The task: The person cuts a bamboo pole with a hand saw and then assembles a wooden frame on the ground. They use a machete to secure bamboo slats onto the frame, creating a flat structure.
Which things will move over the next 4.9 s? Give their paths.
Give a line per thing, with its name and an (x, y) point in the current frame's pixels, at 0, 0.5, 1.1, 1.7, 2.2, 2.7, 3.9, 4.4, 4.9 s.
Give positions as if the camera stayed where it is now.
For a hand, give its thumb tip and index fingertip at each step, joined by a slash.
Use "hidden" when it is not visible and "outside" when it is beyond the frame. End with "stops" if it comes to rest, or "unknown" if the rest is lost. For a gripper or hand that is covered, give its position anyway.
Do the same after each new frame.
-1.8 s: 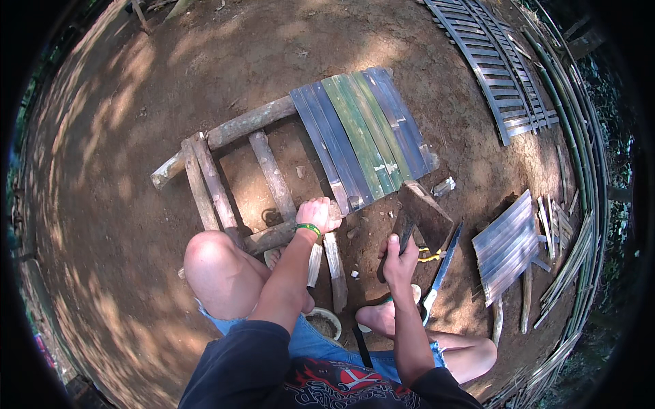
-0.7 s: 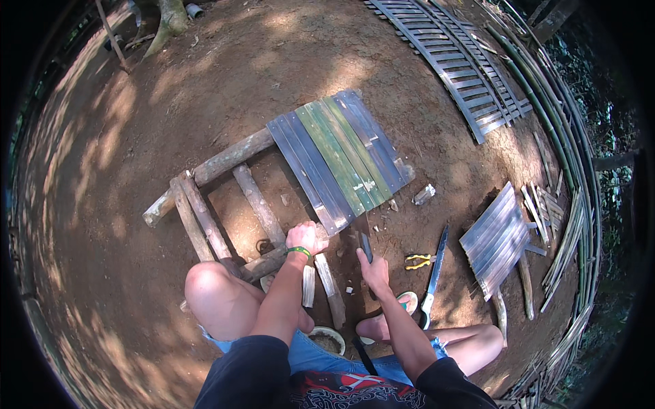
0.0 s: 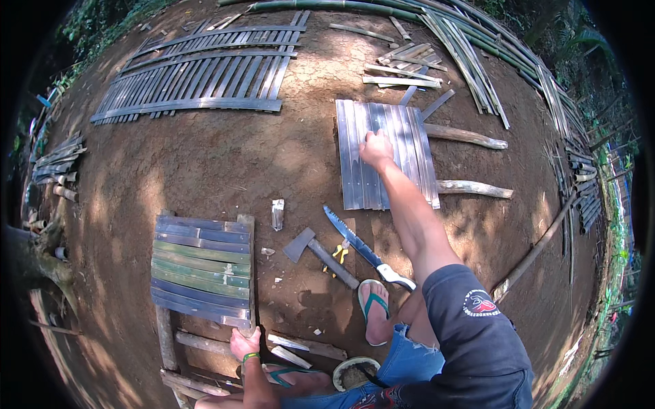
small gray slatted panel with log legs: (387, 156) (377, 160) (434, 206) (425, 204) stops
dark gray bamboo slat: (437, 104) (437, 104) (437, 104) (438, 103) (427, 115) (262, 141) (191, 324) (193, 320) (195, 317)
left hand: (259, 329)/(240, 331) (256, 337)/(232, 333) (252, 335)/(231, 328) (253, 338)/(229, 328) (255, 340)/(229, 336) (264, 324)/(242, 325) (212, 307)/(209, 306) (216, 305)/(212, 302) (218, 305)/(216, 302)
right hand: (360, 144)/(370, 139) (412, 134)/(423, 148) (460, 176)/(468, 187) (414, 116)/(425, 112) (423, 133)/(417, 132) (335, 212)/(314, 187) (250, 328)/(237, 312) (255, 322)/(239, 305) (259, 320)/(238, 307)

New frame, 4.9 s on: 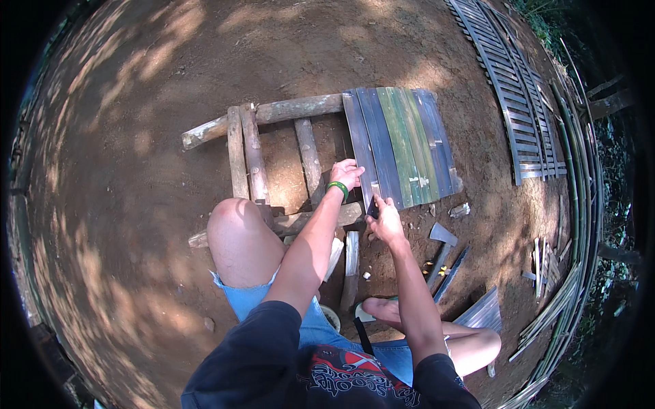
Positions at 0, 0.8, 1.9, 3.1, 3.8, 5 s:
axe with dark handle: (442, 251) (442, 251) (442, 251) (442, 251) (442, 251) (416, 247)
left hand: (363, 168)/(362, 163) (367, 167)/(364, 163) (349, 166)/(348, 161) (349, 164)/(347, 160) (349, 164)/(348, 160) (357, 164)/(355, 159)
right hand: (370, 219)/(377, 194) (380, 219)/(379, 204) (368, 220)/(370, 206) (363, 219)/(367, 216) (364, 218)/(367, 216) (403, 258)/(405, 259)

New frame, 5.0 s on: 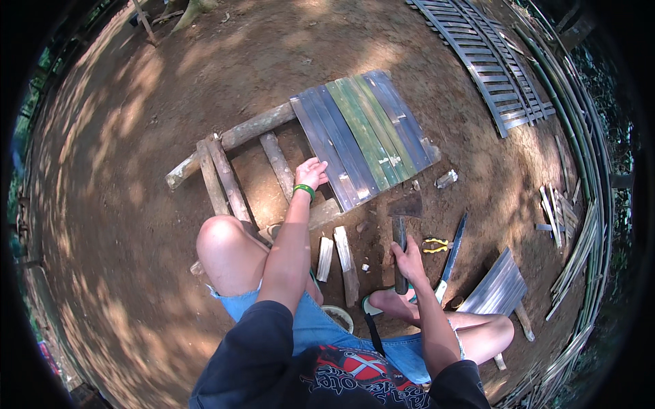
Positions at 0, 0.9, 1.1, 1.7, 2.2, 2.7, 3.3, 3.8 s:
axe with dark handle: (401, 227) (367, 212) (351, 219) (363, 204) (370, 202) (349, 217) (305, 97) (301, 100)
left hand: (326, 162)/(324, 158) (325, 163)/(320, 159) (324, 163)/(321, 159) (321, 163)/(319, 159) (319, 166)/(315, 162) (321, 166)/(317, 164) (314, 212)/(300, 213) (315, 213)/(302, 215)
right hand: (393, 242)/(395, 242) (360, 227)/(368, 216) (354, 232)/(362, 225) (359, 220)/(365, 217) (363, 217)/(366, 216) (351, 229)/(362, 231) (305, 116)/(317, 113) (302, 113)/(314, 115)

